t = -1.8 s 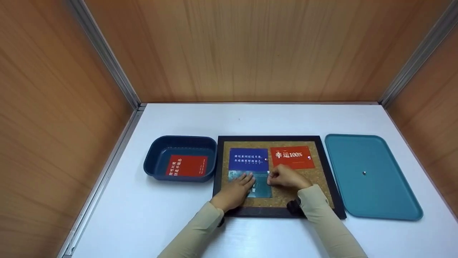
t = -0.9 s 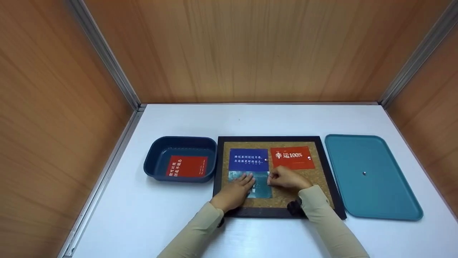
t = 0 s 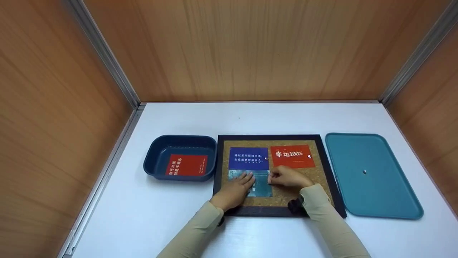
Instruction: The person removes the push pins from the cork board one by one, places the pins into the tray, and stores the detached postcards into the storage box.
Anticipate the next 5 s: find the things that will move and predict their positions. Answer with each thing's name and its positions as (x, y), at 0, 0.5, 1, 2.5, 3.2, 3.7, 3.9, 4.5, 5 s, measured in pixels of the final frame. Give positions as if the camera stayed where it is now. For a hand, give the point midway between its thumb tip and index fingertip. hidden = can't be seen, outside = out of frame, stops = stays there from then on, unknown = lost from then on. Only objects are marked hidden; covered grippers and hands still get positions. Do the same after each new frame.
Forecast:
small silver push pin: (269, 181) (269, 181) (270, 180) (288, 159) (308, 154) (321, 155) (327, 155) (344, 156) (354, 156)
right hand: (266, 183) (266, 182) (266, 181) (285, 160) (304, 155) (318, 155) (324, 155) (340, 157) (351, 157)

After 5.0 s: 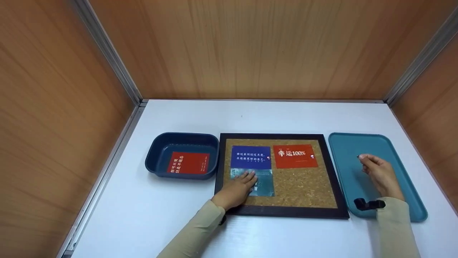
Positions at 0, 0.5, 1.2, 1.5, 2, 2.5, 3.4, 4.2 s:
small silver push pin: (359, 156) (367, 161) (375, 167) (375, 169) (374, 173) stops
right hand: (356, 157) (365, 162) (372, 168) (372, 170) (371, 174) (371, 175) (372, 172) (368, 160)

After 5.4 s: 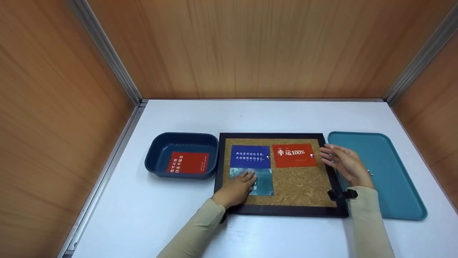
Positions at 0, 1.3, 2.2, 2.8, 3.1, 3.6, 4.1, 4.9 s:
right hand: (323, 146) (280, 162) (274, 166) (273, 166) (272, 166) (268, 170) (266, 177) (267, 178)

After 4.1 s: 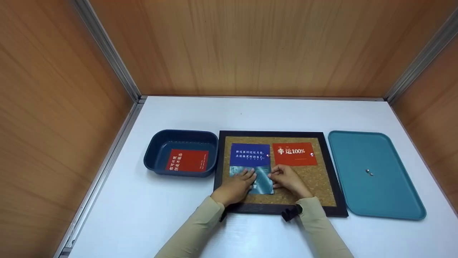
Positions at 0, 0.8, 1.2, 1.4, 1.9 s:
left hand: (251, 181) (252, 180) (252, 175) (249, 168) (221, 147)

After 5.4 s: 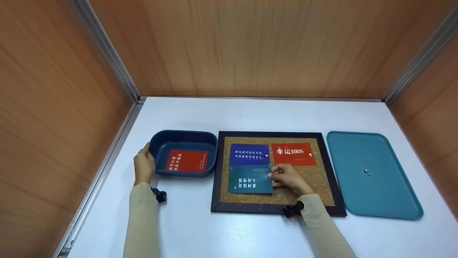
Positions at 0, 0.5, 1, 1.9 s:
teal postcard with white text: (250, 179) (249, 175) (244, 166) (235, 154)
right hand: (266, 175) (266, 171) (262, 163) (253, 153)

